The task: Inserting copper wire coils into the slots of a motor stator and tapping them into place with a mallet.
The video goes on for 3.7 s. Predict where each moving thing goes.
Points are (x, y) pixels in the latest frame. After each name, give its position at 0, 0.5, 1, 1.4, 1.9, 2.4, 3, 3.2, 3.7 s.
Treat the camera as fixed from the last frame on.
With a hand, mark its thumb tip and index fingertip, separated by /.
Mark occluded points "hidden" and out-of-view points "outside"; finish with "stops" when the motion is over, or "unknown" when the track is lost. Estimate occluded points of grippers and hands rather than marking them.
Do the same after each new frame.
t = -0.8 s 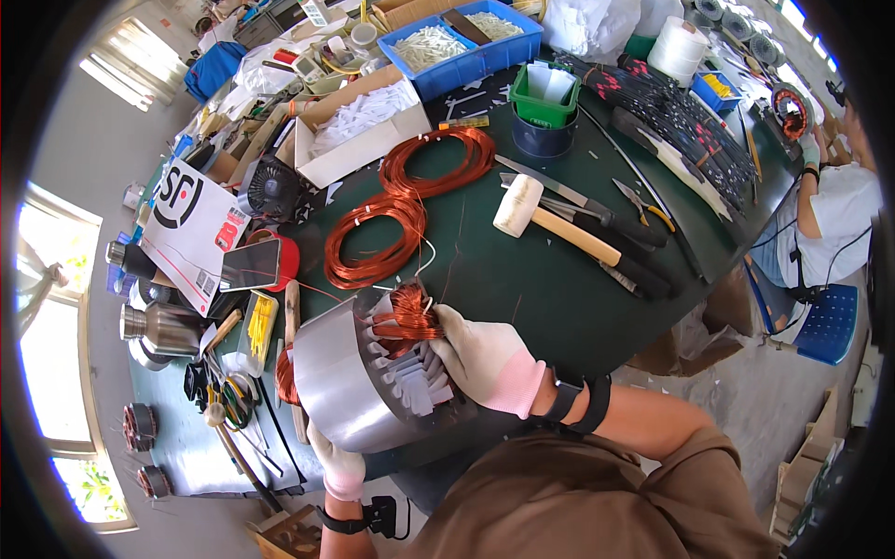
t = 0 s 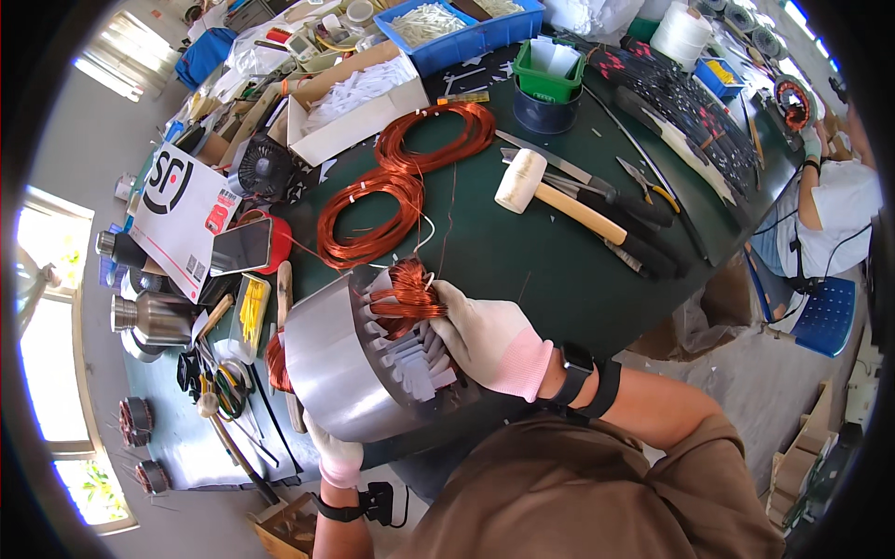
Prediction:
steel motor stator with copper coils: (358, 354) (434, 338) (424, 331) (421, 334) (434, 324) (451, 296) (362, 331) (347, 332) (340, 321)
left hand: (341, 405)/(323, 381) (369, 396)/(361, 368) (370, 393)/(346, 360) (372, 397)/(353, 358) (353, 362)/(334, 333) (374, 335)/(361, 321) (353, 350)/(339, 320) (334, 361)/(318, 338) (329, 330)/(304, 308)
right hand: (437, 322)/(438, 289) (474, 332)/(457, 321) (463, 298)/(453, 250) (459, 305)/(442, 257) (476, 303)/(462, 269) (474, 320)/(459, 294) (418, 294)/(427, 268) (414, 296)/(422, 272) (421, 296)/(428, 275)

